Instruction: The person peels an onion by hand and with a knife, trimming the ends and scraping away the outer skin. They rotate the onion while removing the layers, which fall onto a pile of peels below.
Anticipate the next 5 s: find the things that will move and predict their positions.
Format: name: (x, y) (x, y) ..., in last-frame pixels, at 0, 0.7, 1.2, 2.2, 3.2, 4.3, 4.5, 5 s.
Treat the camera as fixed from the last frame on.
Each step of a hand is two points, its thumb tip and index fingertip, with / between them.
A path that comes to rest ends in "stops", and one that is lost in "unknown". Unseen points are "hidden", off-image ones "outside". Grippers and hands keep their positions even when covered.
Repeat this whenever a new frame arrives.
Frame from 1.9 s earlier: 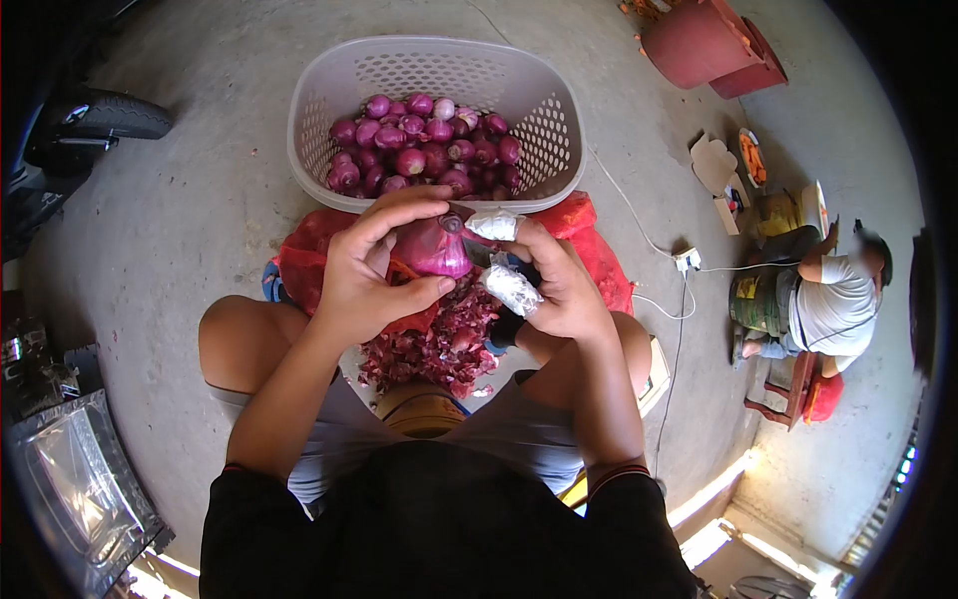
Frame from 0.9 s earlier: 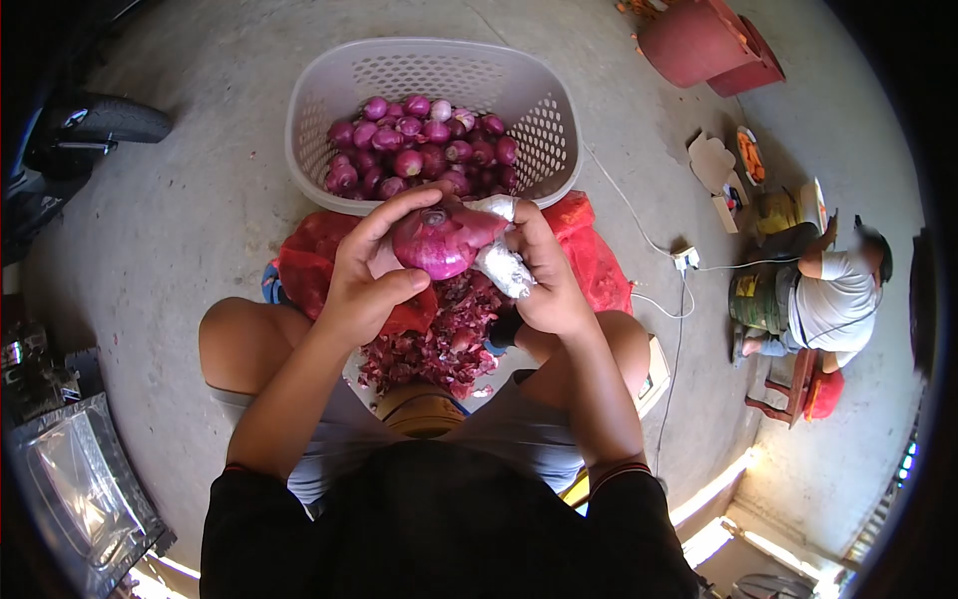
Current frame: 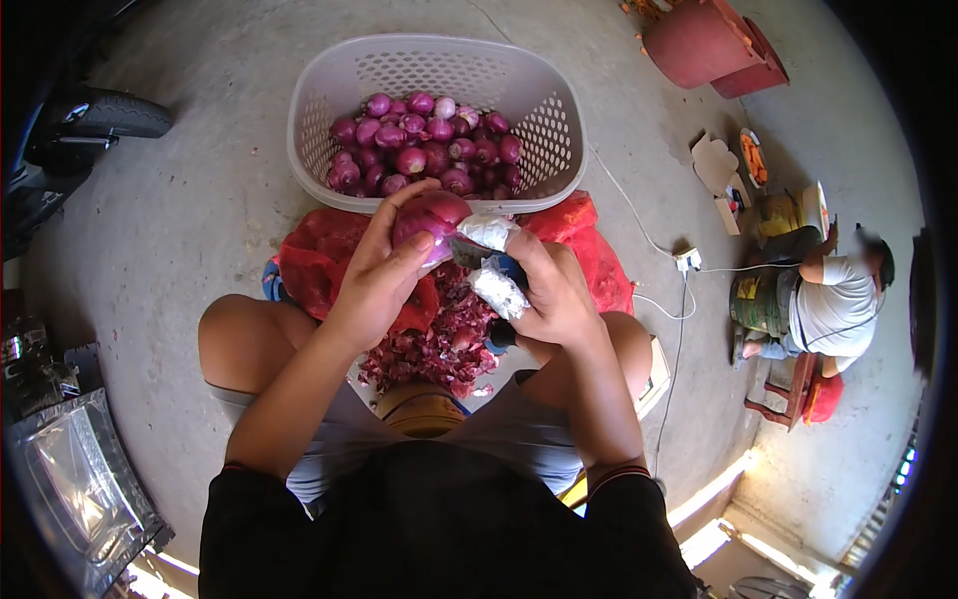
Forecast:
large red onion: (430, 225) (432, 226) (437, 237) (430, 241) (418, 227) (398, 223) (412, 236) (420, 251)
small blue-handled knife: (482, 258) (477, 255) (501, 217) (511, 218) hidden (562, 185) (503, 246) (479, 258)
left hand: (424, 231)/(434, 181) (432, 239)/(437, 189) (445, 264)/(427, 189) (442, 280)/(424, 190) (393, 227)/(409, 189) (407, 256)/(381, 179) (437, 276)/(394, 191) (436, 294)/(403, 206)
right hand: (491, 293)/(483, 234) (485, 288)/(474, 238) (499, 245)/(504, 195) (504, 241)/(508, 193) (461, 287)/(493, 214) (544, 205)/(571, 165) (496, 274)/(516, 192) (485, 284)/(478, 233)

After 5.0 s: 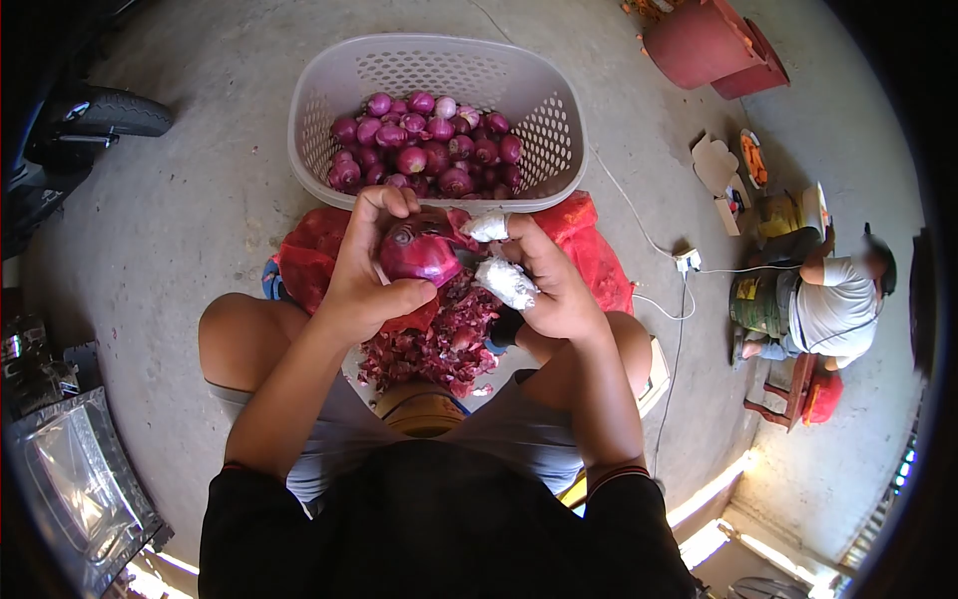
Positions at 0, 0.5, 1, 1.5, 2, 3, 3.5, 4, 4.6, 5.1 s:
large red onion: (421, 250) (435, 244) (438, 249) (444, 252) (442, 248) (431, 240) (425, 238) (428, 235) (426, 233) (424, 229)
small blue-handled knife: (479, 258) (500, 235) (483, 264) (490, 260) (482, 250) (479, 262) (478, 246) (475, 261) (468, 256) (476, 235)
left hand: (436, 293)/(404, 205) (433, 287)/(413, 201) (443, 291)/(437, 221) (435, 295)/(451, 218) (451, 292)/(458, 203) (445, 274)/(445, 191) (447, 271)/(432, 189) (446, 273)/(426, 195) (446, 271)/(429, 193) (442, 265)/(424, 179)
right hand: (485, 283)/(478, 233) (506, 256)/(502, 212) (498, 296)/(491, 233) (491, 285)/(487, 230) (486, 280)/(482, 234) (497, 294)/(481, 234) (485, 275)/(481, 232) (486, 290)/(479, 236) (479, 284)/(473, 235) (473, 261)/(480, 214)

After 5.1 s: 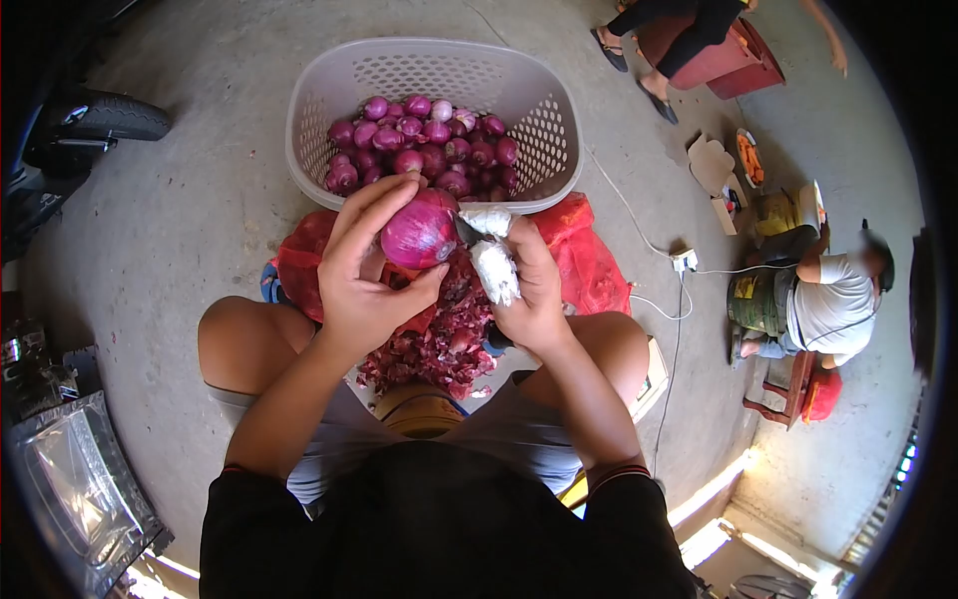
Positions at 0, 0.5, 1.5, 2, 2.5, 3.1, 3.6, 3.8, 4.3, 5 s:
small blue-handled knife: (472, 237) (492, 250) (524, 188) (494, 270) hidden hidden (486, 278) (508, 312) (502, 286) (469, 257)
left hand: (439, 266)/(420, 182) (440, 267)/(422, 187) (441, 286)/(405, 197) (443, 276)/(405, 187) (442, 276)/(405, 187) (438, 287)/(401, 194) (434, 272)/(397, 187) (416, 248)/(386, 175) (423, 250)/(392, 176) (441, 263)/(405, 187)
right hand: (469, 262)/(475, 216) (487, 269)/(492, 199) (508, 227)/(518, 186) (459, 289)/(469, 231) (455, 287)/(465, 231) (485, 247)/(495, 198) (465, 296)/(475, 231) (498, 336)/(475, 277) (501, 296)/(488, 258) (465, 289)/(462, 227)

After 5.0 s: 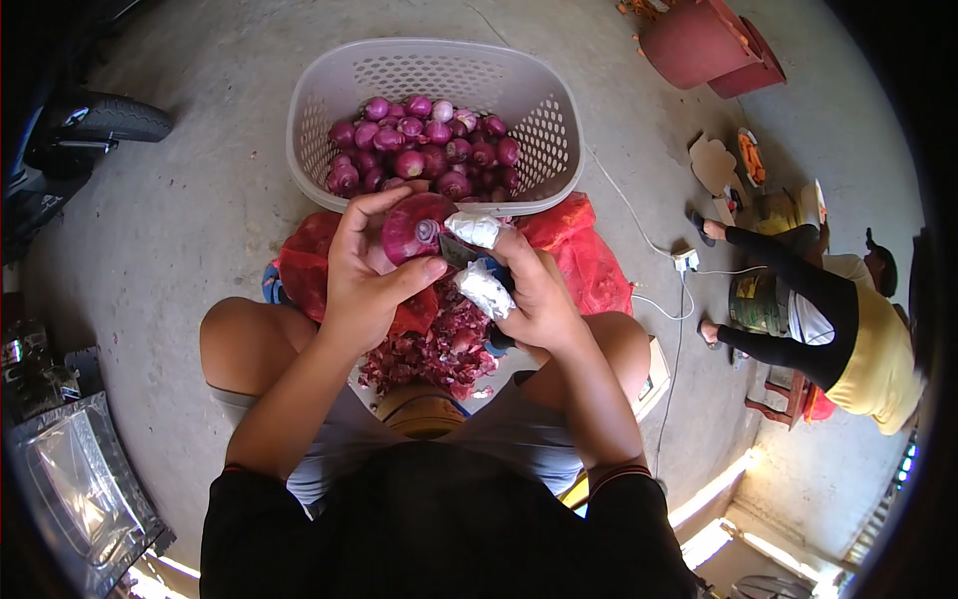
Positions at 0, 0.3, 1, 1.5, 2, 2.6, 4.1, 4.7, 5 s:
large red onion: (421, 231) (418, 231) (419, 237) (418, 236) (420, 266) (434, 290) (455, 269) (449, 250) (442, 246)
small blue-handled knife: (470, 258) (471, 250) (473, 261) (474, 252) (479, 282) (509, 269) (511, 255) (498, 253) (498, 264)
left hand: (442, 264)/(406, 189) (440, 266)/(404, 187) (446, 280)/(399, 192) (444, 281)/(396, 195) (454, 313)/(399, 234) (460, 329)/(426, 293) (470, 308)/(486, 297) (459, 303)/(436, 178) (451, 300)/(431, 187)
right hand: (466, 290)/(462, 228) (459, 279)/(465, 221) (457, 286)/(474, 220) (460, 280)/(471, 226) (467, 313)/(470, 259) (487, 302)/(506, 248) (483, 281)/(491, 200) (479, 279)/(511, 194) (492, 285)/(501, 217)

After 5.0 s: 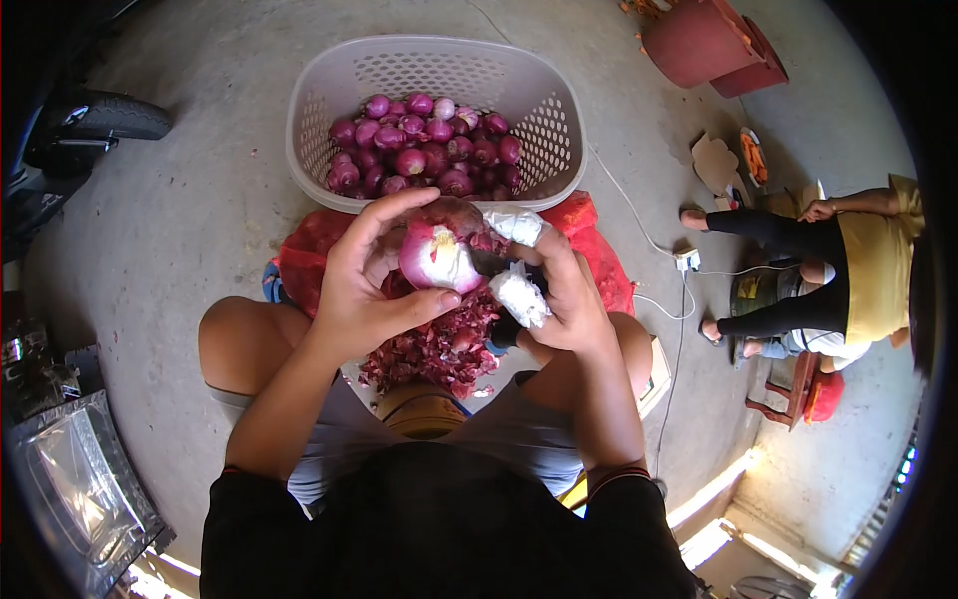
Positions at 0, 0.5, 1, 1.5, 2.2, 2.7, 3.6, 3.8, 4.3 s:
large red onion: (443, 247) (438, 254) (432, 247) (442, 248) (439, 262) (448, 262) stops
small blue-handled knife: (500, 265) (494, 268) (485, 256) (506, 253) (494, 271) (520, 254) (495, 271) (492, 269) (492, 262)
left hand: (452, 301)/(431, 187) (448, 306)/(431, 195) (443, 291)/(428, 186) (449, 300)/(428, 186) (451, 312)/(443, 204) (452, 313)/(440, 201) (459, 312)/(442, 204) (460, 310)/(440, 204) (460, 312)/(446, 209)
right hand: (494, 286)/(503, 217) (494, 299)/(490, 241) (476, 288)/(476, 239) (491, 273)/(504, 215) (491, 300)/(486, 239) (509, 278)/(523, 213) (483, 298)/(498, 232) (480, 299)/(497, 233) (484, 291)/(493, 246)

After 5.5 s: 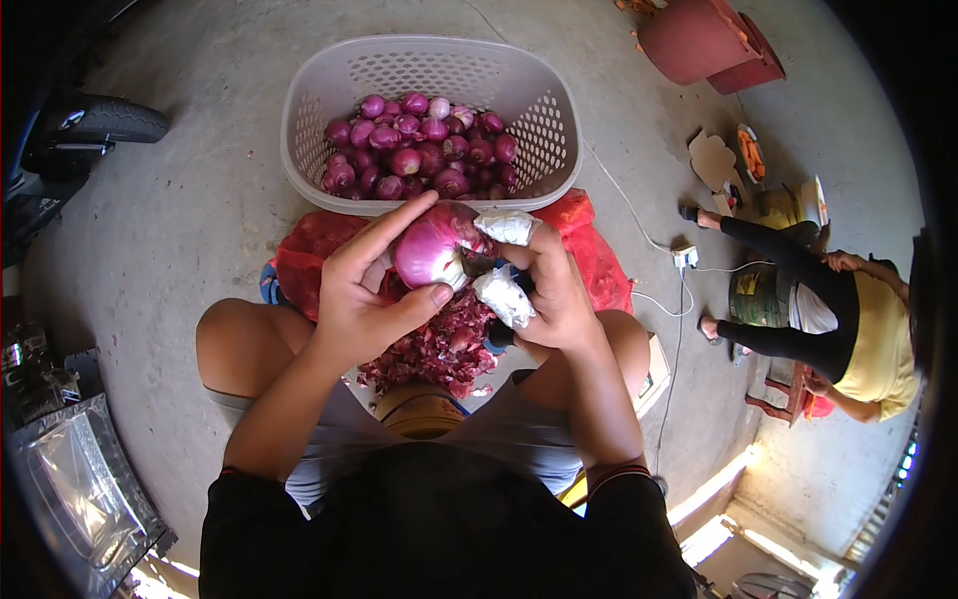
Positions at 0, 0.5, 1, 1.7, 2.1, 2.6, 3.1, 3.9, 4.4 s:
large red onion: (434, 249) (436, 250) (440, 257) (425, 264) (424, 269) (421, 269) (426, 271) (435, 266) (445, 289)
small blue-handled knife: (488, 265) (488, 255) (494, 236) (486, 275) (486, 278) (477, 275) (497, 243) (495, 251) (506, 222)
left hand: (446, 291)/(428, 193) (443, 290)/(430, 199) (440, 296)/(430, 205) (426, 279)/(433, 200) (430, 281)/(439, 204) (424, 277)/(438, 209) (412, 282)/(431, 207) (418, 300)/(438, 226) (422, 320)/(443, 271)
right hand: (476, 291)/(500, 231) (484, 288)/(492, 242) (489, 266)/(499, 221) (489, 307)/(483, 249) (504, 314)/(481, 255) (495, 306)/(478, 257) (504, 274)/(496, 226) (492, 281)/(486, 223) (503, 250)/(498, 202)

